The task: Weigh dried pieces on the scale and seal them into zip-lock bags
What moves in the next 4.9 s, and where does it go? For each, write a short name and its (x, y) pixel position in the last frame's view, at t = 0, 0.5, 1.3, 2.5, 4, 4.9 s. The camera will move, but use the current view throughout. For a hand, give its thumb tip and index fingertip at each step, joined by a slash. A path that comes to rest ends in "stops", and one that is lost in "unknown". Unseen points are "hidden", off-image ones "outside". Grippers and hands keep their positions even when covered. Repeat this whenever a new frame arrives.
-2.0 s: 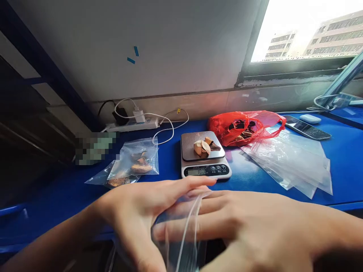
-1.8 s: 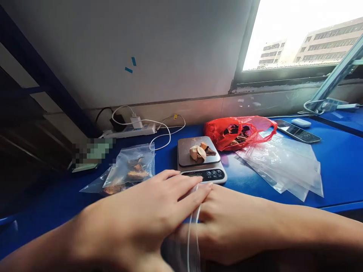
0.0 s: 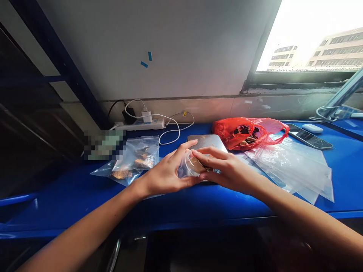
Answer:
clear zip-lock bag with white seal: (180, 170) (181, 172) (180, 182) (178, 190) (187, 183) (183, 160)
bunch of pale dried pieces: (197, 163) (198, 167) (198, 170) (200, 165) (191, 186) (188, 177)
left hand: (203, 181)/(197, 142) (204, 184)/(200, 145) (204, 189)/(205, 151) (211, 187)/(206, 144) (190, 150)/(186, 142) (170, 131)/(166, 138)
right hand: (201, 176)/(189, 155) (201, 178)/(188, 165) (207, 164)/(199, 166) (200, 177)/(205, 174) (223, 153)/(217, 158) (202, 158)/(206, 162)

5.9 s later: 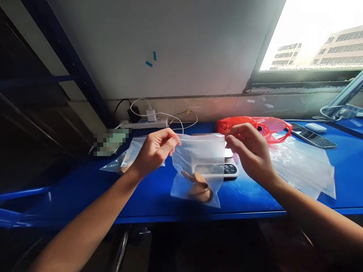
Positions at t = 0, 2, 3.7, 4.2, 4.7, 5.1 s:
clear zip-lock bag with white seal: (198, 169) (139, 149) stops
bunch of pale dried pieces: (199, 187) (140, 152) stops
bunch of dark dried pieces: hidden hidden (258, 121) (262, 122) (260, 115) (238, 126)
left hand: (178, 140)/(179, 147) (140, 123)/(126, 117) (182, 161)/(182, 146) (180, 165)/(182, 152) (194, 149)/(194, 137) (233, 189)/(238, 174)

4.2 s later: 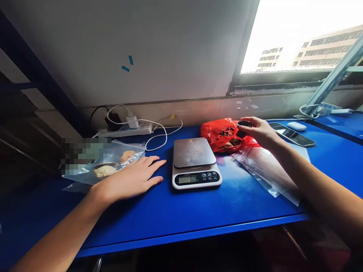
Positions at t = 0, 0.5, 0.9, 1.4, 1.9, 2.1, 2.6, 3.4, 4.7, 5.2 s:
bunch of dark dried pieces: (245, 125) (238, 120) (217, 133) (192, 149) (190, 152) (190, 151) (194, 154) (192, 155) (189, 151) (189, 151)
dark rounded dried piece: hidden hidden hidden hidden hidden hidden hidden hidden (153, 133) (157, 144)
left hand: (161, 177)/(165, 162) (172, 161)/(173, 146) (215, 202)/(221, 184) (218, 206)/(225, 187) (209, 203)/(217, 191) (198, 184)/(204, 180) (181, 158)/(184, 157) (184, 161)/(185, 160) (148, 136)/(148, 131) (157, 144)/(163, 136)
right hand: (238, 127)/(240, 120) (238, 124)/(238, 108) (217, 135)/(213, 123) (193, 149)/(184, 141) (192, 158)/(183, 148) (192, 158)/(185, 145) (217, 138)/(213, 137) (200, 154)/(204, 149) (212, 149)/(208, 147) (214, 142)/(211, 140)

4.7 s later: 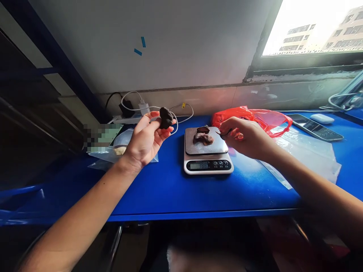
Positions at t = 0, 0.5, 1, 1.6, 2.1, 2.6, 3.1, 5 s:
dark rounded dried piece: (166, 117) (170, 128) (172, 130) (173, 134) (174, 129) (178, 130) (192, 139) (254, 120)
small dark dried piece: hidden (224, 128) (221, 138) (215, 144) (212, 145) stops
left hand: (161, 120)/(161, 115) (170, 129)/(176, 120) (170, 122)/(176, 122) (175, 130)/(175, 124) (173, 124)/(179, 122) (175, 128)/(183, 122) (195, 143)/(196, 129) (188, 158)/(203, 156)
right hand: (225, 136)/(221, 134) (227, 129)/(224, 127) (218, 134)/(221, 140) (215, 139)/(215, 139) (234, 121)/(232, 122) (255, 123)/(255, 125) (269, 116)/(270, 116) (262, 141)/(257, 131)

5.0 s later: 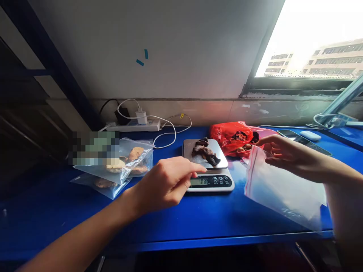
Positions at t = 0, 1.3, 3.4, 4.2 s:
clear zip-lock bag with red seal: (282, 190) (219, 227) (203, 214) (178, 163)
left hand: (190, 175)/(206, 173) (211, 203)/(206, 210) (211, 234)/(233, 188) (188, 171)/(192, 138)
right hand: (263, 157)/(257, 147) (219, 200)/(213, 205) (214, 220)/(208, 224) (207, 155)/(201, 148)

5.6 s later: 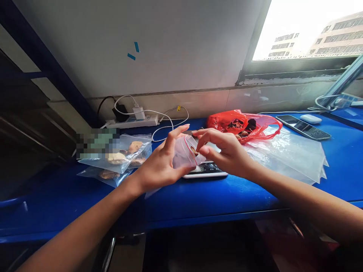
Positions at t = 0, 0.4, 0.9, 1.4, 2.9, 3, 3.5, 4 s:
bunch of dark dried pieces: (195, 150) (200, 133) (194, 153) (181, 193) (196, 185) (195, 191) (188, 223) (195, 232)
clear zip-lock bag with red seal: (179, 159) (178, 154) (177, 155) (186, 177) (199, 166) (198, 170) (198, 203) (200, 215)
left hand: (194, 165)/(188, 126) (188, 161)/(184, 127) (193, 161)/(183, 126) (181, 136)/(188, 140) (185, 142)/(185, 143) (180, 137)/(179, 141) (188, 151)/(186, 156) (193, 158)/(195, 163)
right hand: (198, 143)/(202, 147) (199, 135)/(200, 134) (194, 158)/(196, 166) (209, 137)/(213, 143) (218, 129)/(220, 125) (214, 133)/(213, 131) (203, 153)/(197, 150) (200, 160)/(199, 164)

